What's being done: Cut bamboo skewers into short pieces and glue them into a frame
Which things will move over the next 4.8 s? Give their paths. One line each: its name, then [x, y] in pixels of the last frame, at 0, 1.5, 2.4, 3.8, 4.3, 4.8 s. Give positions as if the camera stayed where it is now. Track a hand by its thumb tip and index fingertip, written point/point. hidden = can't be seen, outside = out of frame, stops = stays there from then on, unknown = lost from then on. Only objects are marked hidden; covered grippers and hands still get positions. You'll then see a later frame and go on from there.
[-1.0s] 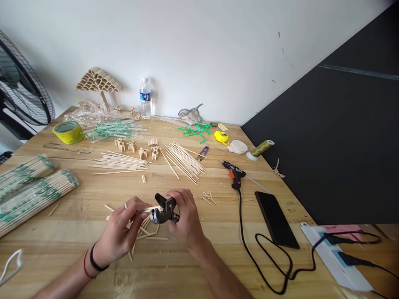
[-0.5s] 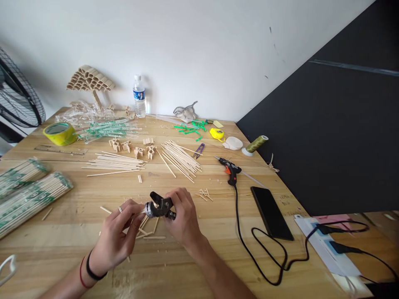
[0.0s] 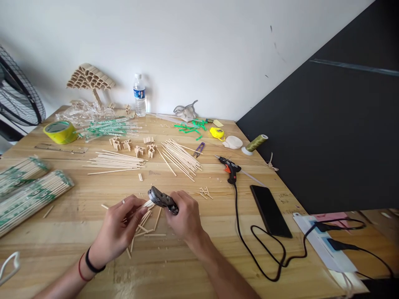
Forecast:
grey metal cutting pliers: [162, 200] [182, 193] [179, 192] [183, 190] [168, 199] [161, 203]
small bundle of bamboo sticks: [146, 206] [148, 199] [152, 200] [133, 184] [107, 177] [109, 175]
single long bamboo skewer: hidden hidden hidden [158, 203] [151, 207] [149, 207]
left hand: [145, 208]/[148, 210] [146, 203]/[151, 204] [152, 206]/[156, 208] [134, 190]/[133, 192] [108, 180]/[109, 177] [108, 179]/[111, 175]
right hand: [168, 204]/[169, 208] [168, 197]/[162, 195] [166, 198]/[160, 194] [166, 197]/[166, 204] [160, 207]/[166, 216] [159, 210]/[164, 220]

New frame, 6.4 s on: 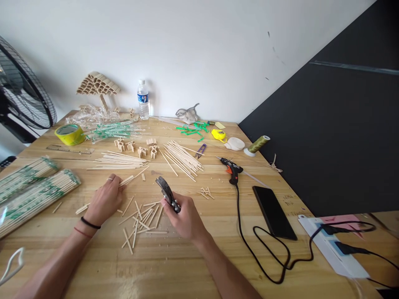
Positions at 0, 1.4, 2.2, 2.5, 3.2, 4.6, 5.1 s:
grey metal cutting pliers: [168, 194] [197, 183] stops
small bundle of bamboo sticks: [125, 182] [140, 202] [138, 200] [138, 202] [137, 203] [138, 199] [138, 198]
single long bamboo skewer: [153, 203] [167, 199] stops
left hand: [122, 184]/[121, 189] [136, 202]/[146, 200] [135, 200]/[145, 197] [133, 201]/[143, 198] [131, 203]/[143, 201] [132, 198]/[143, 199] [134, 196]/[143, 198]
right hand: [162, 200]/[168, 211] [179, 186]/[181, 190] [177, 187]/[179, 191] stops

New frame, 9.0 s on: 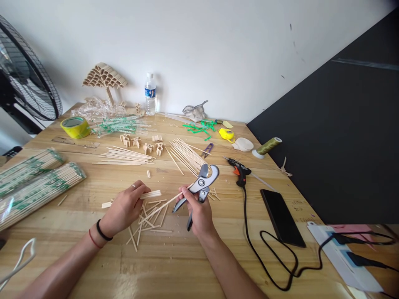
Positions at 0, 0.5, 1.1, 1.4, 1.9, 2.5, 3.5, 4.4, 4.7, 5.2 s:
grey metal cutting pliers: [201, 184] [201, 184] [201, 183] [200, 184] [201, 184] [199, 183] [199, 184] [216, 179] stops
small bundle of bamboo sticks: [147, 195] [147, 198] [146, 195] [146, 196] [146, 196] [146, 196] [151, 194] [155, 196] stops
single long bamboo skewer: [170, 200] [170, 200] [170, 200] [170, 201] [170, 200] [169, 201] [169, 202] [178, 190] stops
left hand: [139, 196]/[149, 197] [139, 198]/[150, 201] [142, 198]/[151, 198] [141, 199]/[151, 199] [142, 199]/[150, 201] [141, 199]/[150, 199] [149, 196]/[151, 197] [152, 199]/[158, 198] stops
right hand: [182, 187]/[182, 191] [182, 188]/[183, 192] [182, 187]/[183, 191] [182, 188]/[184, 193] [182, 188]/[182, 192] [181, 188]/[181, 191] [181, 188]/[181, 191] [196, 179]/[197, 179] stops

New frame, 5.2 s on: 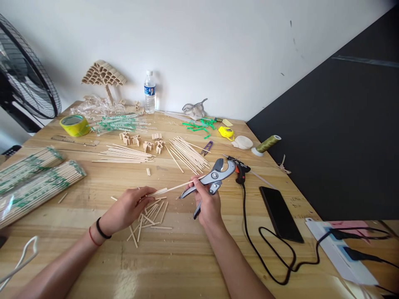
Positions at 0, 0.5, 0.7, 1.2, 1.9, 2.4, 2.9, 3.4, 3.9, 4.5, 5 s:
grey metal cutting pliers: [214, 177] [213, 178] [204, 181] [173, 197] [167, 201] [167, 200] [167, 199] [168, 197] [171, 193] [162, 201] [162, 211]
small bundle of bamboo sticks: [155, 193] [152, 192] [148, 184] [150, 195] [148, 200] [149, 199] [147, 199] [149, 200] [151, 183] [155, 183] [155, 183]
single long bamboo skewer: [176, 188] [176, 186] [175, 171] [186, 186] [190, 191] [190, 189] [189, 188] [189, 187] [179, 180] [170, 181] [167, 182]
left hand: [153, 197]/[157, 196] [152, 195]/[153, 197] [146, 189]/[148, 191] [146, 198]/[151, 200] [150, 202]/[156, 202] [150, 201]/[156, 202] [150, 201]/[157, 201] [150, 203]/[156, 203] [149, 188]/[152, 190] [149, 198]/[159, 187] [157, 212]/[167, 200]
right hand: [194, 178]/[195, 179] [194, 179]/[192, 180] [187, 184]/[185, 185] [177, 202]/[170, 190] [173, 202]/[167, 188] [174, 201]/[168, 186] [173, 200]/[168, 185] [174, 200]/[171, 197] [175, 199]/[176, 198] [169, 211]/[169, 209] [162, 216]/[162, 211]

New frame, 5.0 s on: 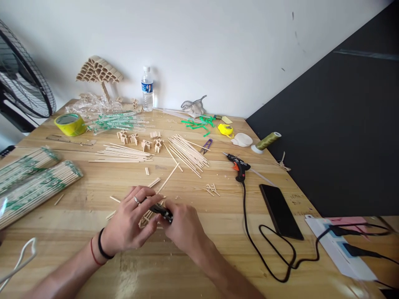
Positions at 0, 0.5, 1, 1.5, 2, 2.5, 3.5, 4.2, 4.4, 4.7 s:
grey metal cutting pliers: [161, 211] [162, 213] [161, 213] [159, 203] [167, 198] [169, 201] [177, 196] [175, 198] [170, 202] [179, 199]
small bundle of bamboo sticks: [153, 183] [153, 183] [153, 183] [153, 183] [153, 183] [147, 188] [157, 195] [158, 198] [153, 201] [159, 197]
single long bamboo skewer: [166, 182] [165, 182] [166, 184] [147, 165] [168, 183] [184, 193] [187, 190] [188, 191] [186, 192] [188, 190]
left hand: [156, 213]/[166, 200] [151, 211]/[163, 201] [150, 208]/[162, 203] [145, 194]/[152, 186] [147, 189]/[150, 187] [147, 190]/[149, 185] [152, 199]/[148, 205] [157, 202]/[161, 200] [158, 203]/[160, 205] [156, 201]/[159, 201]
right hand: [162, 217]/[161, 211] [161, 217]/[159, 215] [159, 216]/[159, 213] [164, 210]/[164, 208] [167, 204]/[164, 190] [168, 207]/[164, 189] [172, 199]/[169, 185] [170, 202]/[166, 186] [169, 207]/[164, 186] [173, 202]/[170, 185]

